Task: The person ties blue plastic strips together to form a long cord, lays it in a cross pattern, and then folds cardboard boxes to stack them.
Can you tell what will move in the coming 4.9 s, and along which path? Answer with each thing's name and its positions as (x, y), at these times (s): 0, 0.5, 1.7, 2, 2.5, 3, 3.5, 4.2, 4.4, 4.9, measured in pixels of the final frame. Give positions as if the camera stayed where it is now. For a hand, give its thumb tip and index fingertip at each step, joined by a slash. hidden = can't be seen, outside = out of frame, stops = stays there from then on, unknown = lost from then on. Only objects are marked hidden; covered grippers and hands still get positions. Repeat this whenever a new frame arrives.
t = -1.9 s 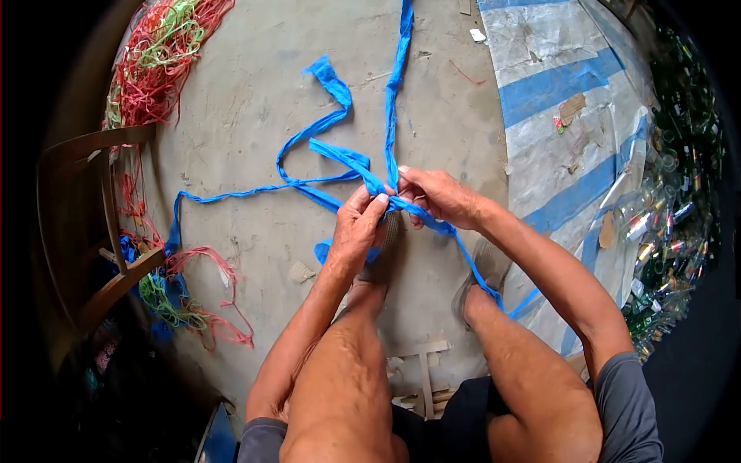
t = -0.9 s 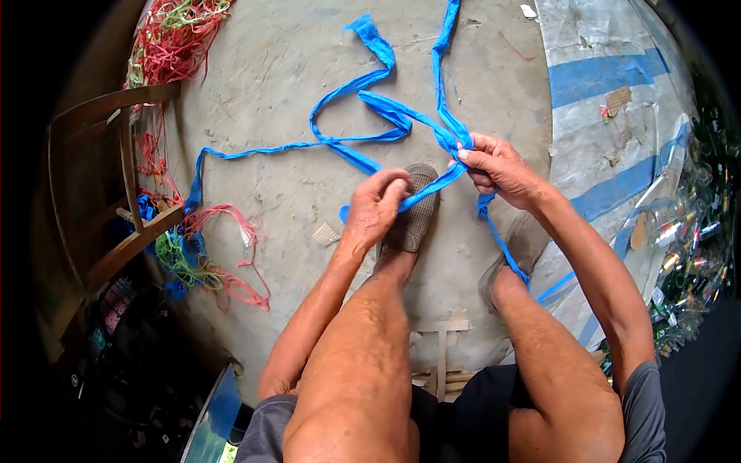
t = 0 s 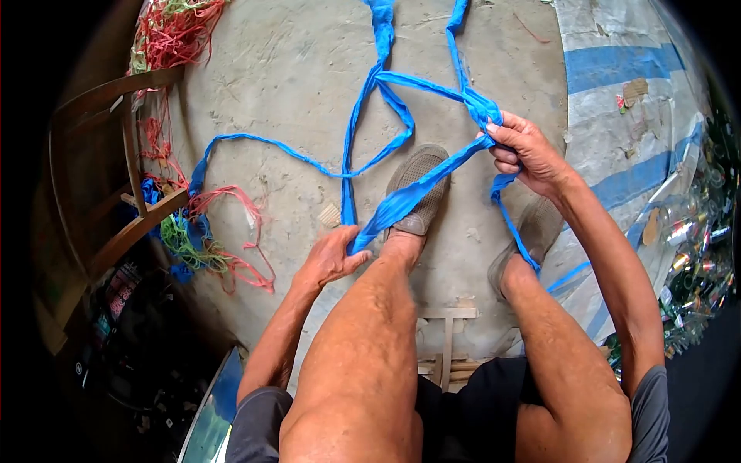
knotted blue plastic strip cord: (482, 116) (481, 113) (481, 123) (482, 124) (483, 115) (463, 117) (414, 146) (405, 136) (406, 133) (367, 145)
left hand: (367, 254)/(363, 238) (329, 197)/(326, 176) (336, 142)/(330, 141) (293, 162)/(293, 167) (223, 241)/(225, 246) (291, 361)/(292, 367) (313, 386)/(315, 391) (255, 131)/(250, 125) (229, 142)/(228, 143) (198, 155)/(187, 135)
right hand: (491, 127)/(488, 128) (489, 130)/(488, 132) (486, 134)/(485, 136) (489, 132)/(485, 133) (491, 127)/(489, 131) (464, 126)/(465, 130) (409, 153)/(409, 158) (397, 151)/(398, 155) (397, 149)/(398, 152) (366, 145)/(367, 148)

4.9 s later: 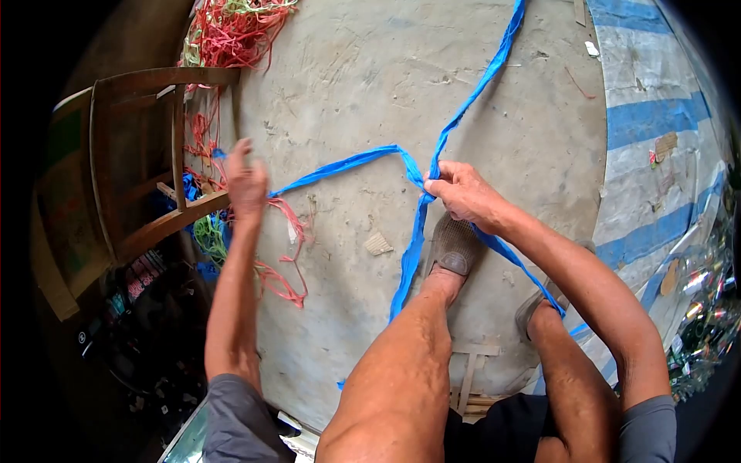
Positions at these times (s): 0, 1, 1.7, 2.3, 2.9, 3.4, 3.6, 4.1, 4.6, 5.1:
knotted blue plastic strip cord: (426, 185) (394, 175) (406, 174) (411, 162) (421, 164) (410, 165) (410, 163) (410, 162) (407, 149) (404, 140)
left hand: (253, 165)/(245, 143) (262, 145)/(261, 142) (402, 177)/(398, 162) (400, 168)/(396, 165) (402, 167)/(398, 166) (403, 167)/(398, 167) (400, 166)/(396, 167) (401, 167)/(395, 164) (398, 165)/(392, 160) (398, 162)/(393, 157)
right hand: (428, 186)/(427, 189) (426, 181)/(427, 183) (429, 192)/(430, 188) (556, 254)/(562, 261) (630, 230)/(628, 240) (620, 254)/(619, 266) (636, 253)/(636, 252) (546, 53)/(535, 31) outside outside

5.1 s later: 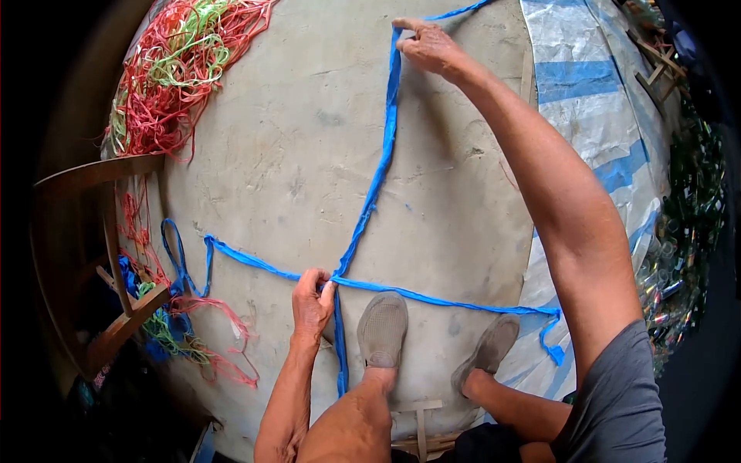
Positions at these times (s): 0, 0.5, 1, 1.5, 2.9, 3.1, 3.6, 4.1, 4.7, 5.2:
left hand: (331, 283)/(325, 280) (332, 284)/(325, 282) (332, 291)/(324, 279) (342, 396)/(331, 393) (318, 409)/(314, 407) (320, 409)/(313, 406) (323, 398)/(312, 388) (321, 416)/(310, 406) (295, 420)/(286, 403) outside
right hand: (401, 41)/(393, 20) (411, 142)/(410, 133) (428, 309)/(430, 304) (428, 309)/(429, 307) (428, 310)/(427, 307) (430, 309)/(428, 307) (514, 354)/(515, 348) (499, 417)/(500, 414) (472, 440)/(471, 438) (456, 451)/(453, 453)

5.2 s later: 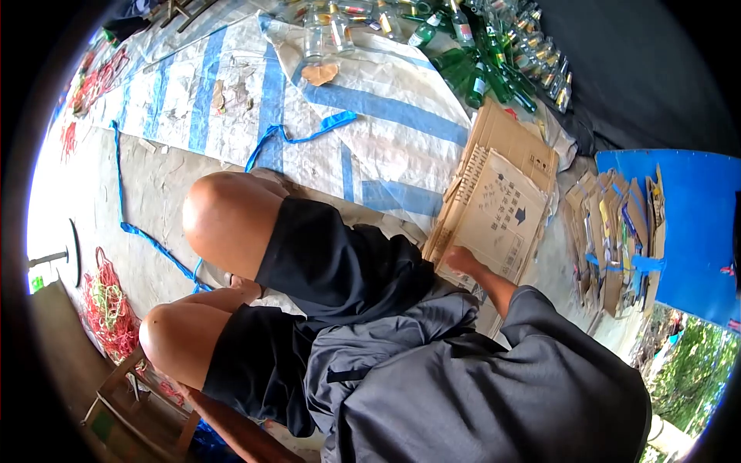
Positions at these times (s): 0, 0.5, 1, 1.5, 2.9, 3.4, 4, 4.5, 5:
flattened cardboard box with printed symbols: (498, 220) (498, 220) (498, 220) (501, 216) (445, 177) (439, 191) (442, 186) (446, 186) (446, 171)
left hand: (137, 338)/(139, 331) (135, 292)/(136, 277) (153, 293)/(152, 278) (152, 296)/(150, 282) (150, 295)/(148, 282) (151, 290)/(149, 278) (150, 297)/(147, 285) stops
right hand: (447, 259)/(450, 263) (447, 261)/(442, 252) (444, 263)/(434, 254) (451, 268)/(446, 265) (397, 220)/(388, 215) (465, 233)/(481, 230) (470, 233)/(475, 237) (474, 234)/(475, 229) (481, 226)/(481, 217)

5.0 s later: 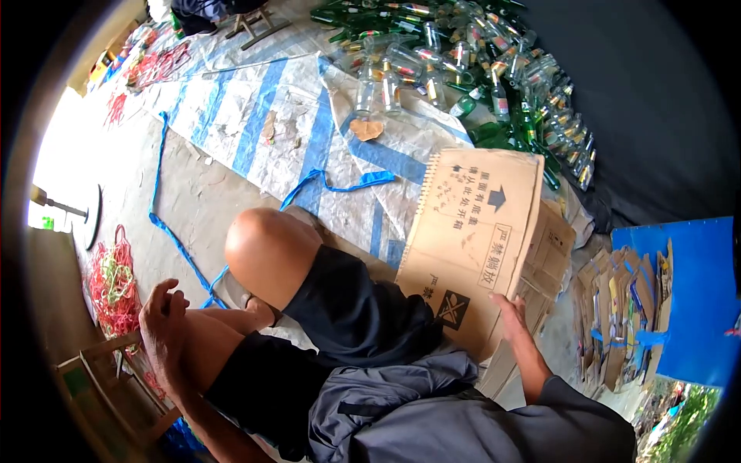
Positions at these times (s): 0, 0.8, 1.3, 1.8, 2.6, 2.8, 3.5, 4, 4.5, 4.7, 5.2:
flattened cardboard box with printed symbols: (469, 243) (401, 156) (376, 152) (377, 162) (376, 168) stops
large plain flattened cardboard box: (535, 289) (535, 289) (535, 289) (535, 289) (535, 289) (506, 260) (520, 267) (535, 289) (544, 291) (541, 286) (568, 268)
left hand: (176, 296)/(176, 284) (169, 300)/(168, 288) (167, 304)/(166, 293) (173, 296)/(172, 289) (176, 287)/(176, 283) (175, 290)/(175, 286) (175, 290)/(175, 282) (169, 284)/(170, 274) (372, 271)/(377, 251) (468, 296)/(467, 271) (522, 342)/(507, 323)
right hand: (493, 296)/(495, 288) (441, 177)/(443, 175) (409, 150)/(412, 146) (429, 162)/(440, 155) (455, 290)/(452, 287) (454, 289)/(453, 288) (484, 305)/(483, 303) (522, 312)/(516, 311) (538, 291)/(534, 290) (530, 281)/(527, 281) (533, 300)/(531, 298)

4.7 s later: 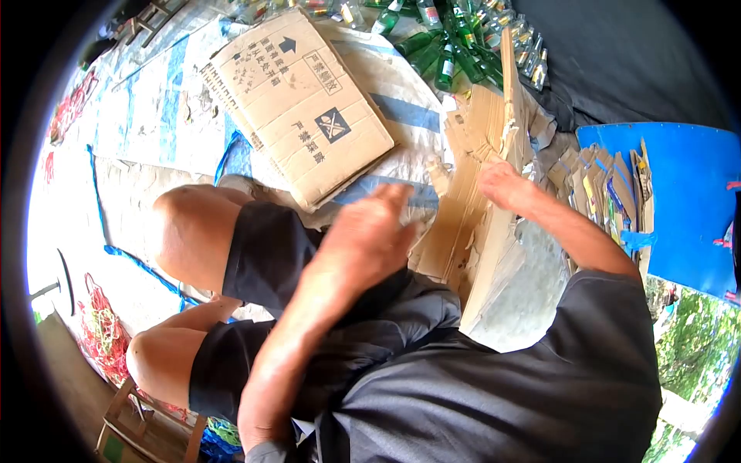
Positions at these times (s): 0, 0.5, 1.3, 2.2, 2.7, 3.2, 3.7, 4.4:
large plain flattened cardboard box: (505, 197) (530, 173) (566, 194) (514, 185) (528, 184) (534, 164) (503, 120) (453, 71)
left hand: (413, 226)/(406, 195) (498, 263)/(476, 242) (488, 258)/(481, 251) (492, 264)/(489, 254) (490, 264)/(488, 256) (491, 265)/(494, 251) (478, 254)/(478, 210) (427, 251)/(424, 178)
right hand: (494, 189)/(491, 190) (501, 212)/(498, 209) (511, 211)/(504, 208) (528, 230)/(516, 236) (570, 231)/(555, 230) (607, 203)/(591, 200) (617, 144)/(594, 142) (616, 85)/(592, 80)

